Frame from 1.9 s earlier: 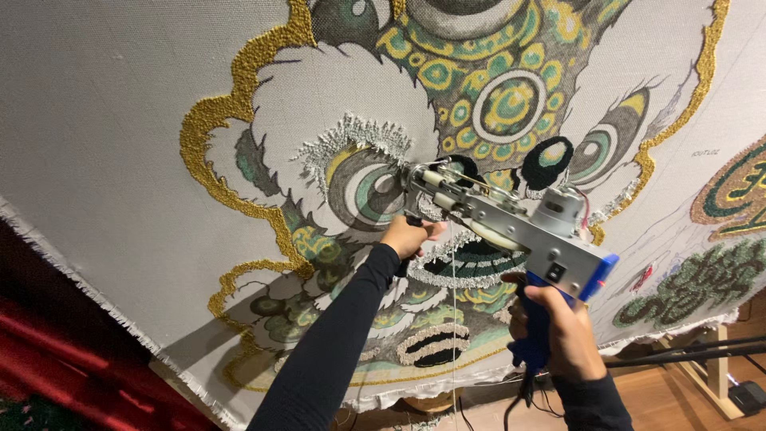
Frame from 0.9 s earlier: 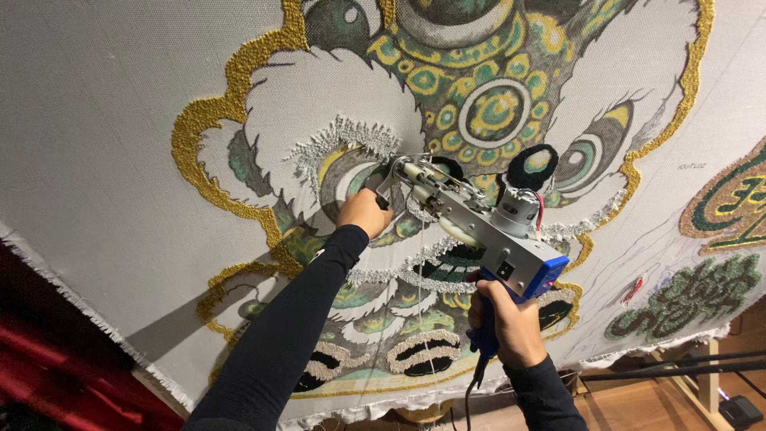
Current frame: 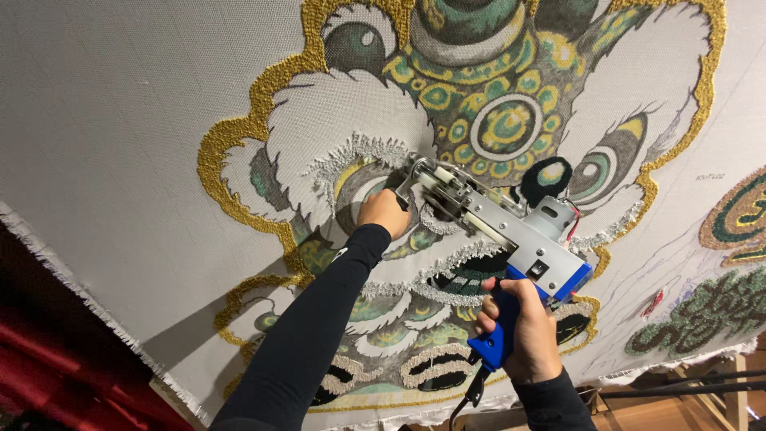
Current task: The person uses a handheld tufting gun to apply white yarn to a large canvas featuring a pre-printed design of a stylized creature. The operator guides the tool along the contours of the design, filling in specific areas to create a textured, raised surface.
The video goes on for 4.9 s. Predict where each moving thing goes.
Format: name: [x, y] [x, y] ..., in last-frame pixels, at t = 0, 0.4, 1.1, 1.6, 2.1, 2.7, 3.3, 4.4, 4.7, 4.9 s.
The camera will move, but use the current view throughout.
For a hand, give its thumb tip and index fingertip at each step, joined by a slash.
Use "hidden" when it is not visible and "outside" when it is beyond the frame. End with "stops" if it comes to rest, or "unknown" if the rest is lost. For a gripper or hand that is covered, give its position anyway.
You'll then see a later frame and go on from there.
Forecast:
silver and blue tufting gun: [509, 233] [528, 232] [563, 254] [551, 265] [541, 264] [516, 253] [495, 249] [508, 234] [516, 230] [521, 233]
left hand: [409, 213]/[395, 207] [447, 216]/[426, 213] [472, 244]/[475, 249] [457, 260]/[458, 264] [456, 265]/[450, 268] [437, 246]/[422, 252] [390, 229]/[383, 224] [399, 218]/[390, 213] [407, 216]/[397, 210] [417, 218]/[403, 213]
right hand: [508, 283]/[488, 286] [539, 287]/[505, 277] [597, 323]/[554, 306] [580, 332]/[540, 316] [566, 326]/[533, 314] [527, 307]/[507, 297] [492, 299]/[484, 301] [511, 286]/[489, 288] [520, 282]/[498, 286] [529, 289]/[499, 281]

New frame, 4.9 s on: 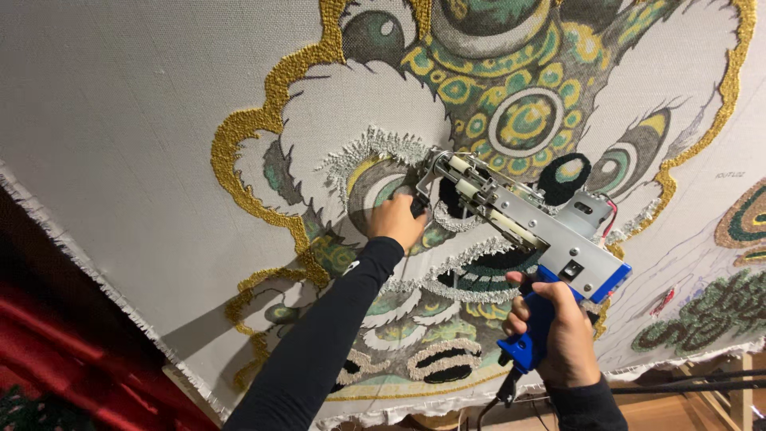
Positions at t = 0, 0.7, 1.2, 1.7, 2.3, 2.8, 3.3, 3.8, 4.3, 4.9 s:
silver and blue tufting gun: [533, 230] [579, 254] [568, 262] [557, 260] [515, 244] [515, 238] [523, 233] [535, 229] [573, 251] [573, 274]
left hand: [426, 212]/[412, 207] [487, 239]/[490, 240] [477, 256]/[468, 257] [471, 258]/[472, 256] [440, 229]/[432, 244] [433, 217]/[422, 235] [434, 213]/[423, 229] [443, 208]/[425, 218] [482, 235]/[486, 234] [486, 261]/[488, 258]
right hand: [541, 287]/[509, 278] [608, 329]/[566, 306] [598, 331]/[554, 315] [582, 326]/[540, 310] [522, 302]/[508, 295] [515, 294]/[498, 292] [526, 285]/[500, 284] [540, 285]/[512, 283] [600, 323]/[560, 306] [602, 345]/[564, 328]

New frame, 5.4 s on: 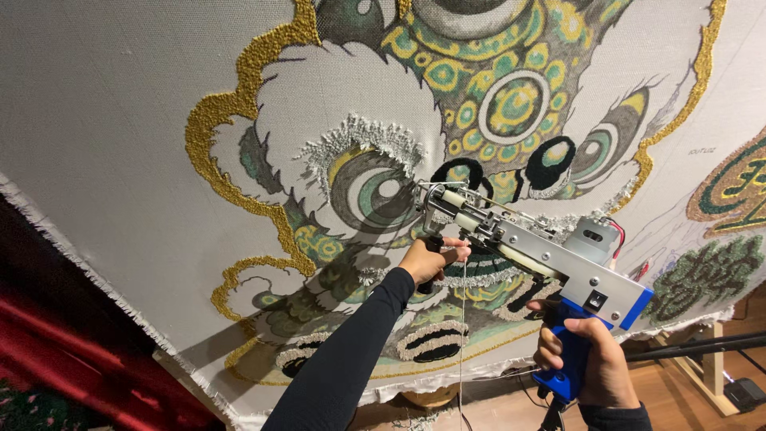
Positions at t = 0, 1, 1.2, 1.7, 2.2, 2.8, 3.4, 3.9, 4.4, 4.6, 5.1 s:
silver and blue tufting gun: [546, 255] [498, 234] [498, 236] [494, 233] [503, 230] [517, 219] [558, 237] [568, 249] [547, 258] [544, 254] [505, 240]
left hand: [465, 250]/[467, 246] [431, 214]/[427, 221] [430, 210]/[430, 221] [431, 206]/[434, 215] [426, 206]/[423, 218] [433, 197]/[415, 208] [476, 221]/[474, 223] [475, 237]/[477, 235] [467, 252]/[466, 247] [464, 249]/[464, 245] [434, 224]/[429, 227]
right hand: [572, 323]/[531, 306] [500, 292]/[491, 291] [498, 295]/[487, 290] [497, 294]/[491, 287] [505, 291]/[483, 284] [519, 279]/[496, 276] [580, 309]/[542, 289] [599, 327]/[551, 301] [572, 330]/[534, 311] [569, 327]/[532, 307] [512, 298]/[501, 288]

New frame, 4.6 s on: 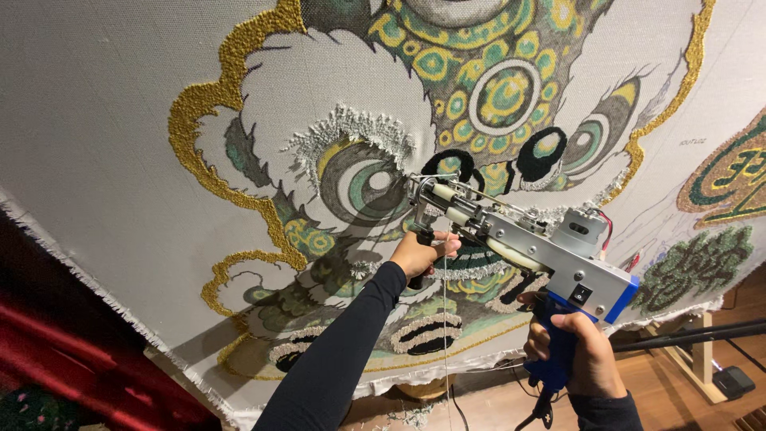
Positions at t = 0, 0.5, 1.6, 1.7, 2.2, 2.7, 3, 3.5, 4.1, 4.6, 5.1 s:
silver and blue tufting gun: [535, 248] [496, 234] [491, 222] [494, 221] [511, 216] [558, 238] [561, 252] [539, 257] [512, 241] [495, 235] [495, 227]
left hand: [456, 244]/[456, 240] [426, 218]/[421, 222] [420, 198]/[407, 219] [420, 198]/[406, 218] [434, 200]/[427, 206] [464, 221]/[467, 220] [468, 231]/[468, 236] [460, 248]/[458, 247] [442, 232]/[440, 229] [427, 214]/[425, 219] [424, 206]/[421, 212]
right hand: [559, 321]/[523, 300] [503, 293]/[492, 282] [491, 284]/[474, 278] [498, 282]/[488, 274] [516, 280]/[486, 268] [584, 315]/[550, 295] [589, 331]/[552, 309] [565, 330]/[534, 313] [525, 306]/[505, 294] [501, 295]/[484, 284] [499, 292]/[473, 280]

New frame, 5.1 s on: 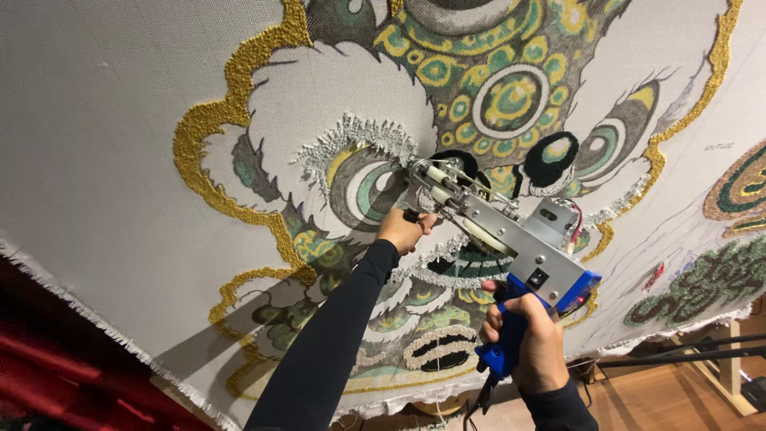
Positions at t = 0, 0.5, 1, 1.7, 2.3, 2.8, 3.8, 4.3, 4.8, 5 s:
silver and blue tufting gun: [507, 236] [519, 233] [558, 245] [588, 267] [573, 272] [550, 271] [510, 243] [508, 243] [520, 238] [534, 244]
left hand: [434, 215]/[431, 221] [444, 212]/[433, 230] [471, 233]/[470, 230] [487, 248]/[487, 251] [480, 264]/[475, 258] [464, 260]/[458, 261] [440, 231]/[439, 226] [438, 224]/[437, 219] [444, 223]/[437, 222] [457, 235]/[455, 219]
right hand: [514, 303]/[487, 291] [526, 299]/[501, 289] [588, 325]/[546, 302] [624, 358]/[569, 319] [608, 357]/[558, 321] [580, 345]/[538, 320] [516, 309]/[497, 295] [515, 309]/[495, 295] [530, 307]/[500, 293] [552, 318]/[516, 294]

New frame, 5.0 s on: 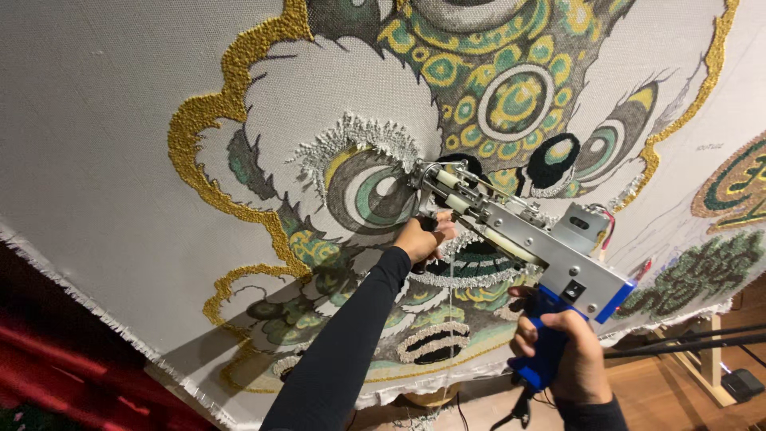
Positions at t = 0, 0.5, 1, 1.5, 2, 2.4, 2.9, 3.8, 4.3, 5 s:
silver and blue tufting gun: [531, 243] [570, 258] [547, 265] [529, 255] [509, 242] [508, 241] [512, 237] [570, 267] [549, 276] [521, 259]
left hand: [453, 232]/[451, 216] [474, 237]/[472, 241] [466, 255]/[463, 250] [460, 245]/[454, 238] [442, 227]/[442, 220] [438, 222]/[439, 217] [440, 219]/[437, 213] [479, 249]/[475, 250] [471, 265]/[466, 257] [455, 249]/[446, 238]
right hand: [551, 318]/[513, 293] [604, 345]/[564, 318] [577, 343]/[530, 316] [551, 326]/[518, 305] [516, 306]/[499, 295] [515, 306]/[492, 292] [522, 304]/[495, 292] [605, 357]/[555, 323] [581, 356]/[534, 325] [542, 330]/[510, 305]

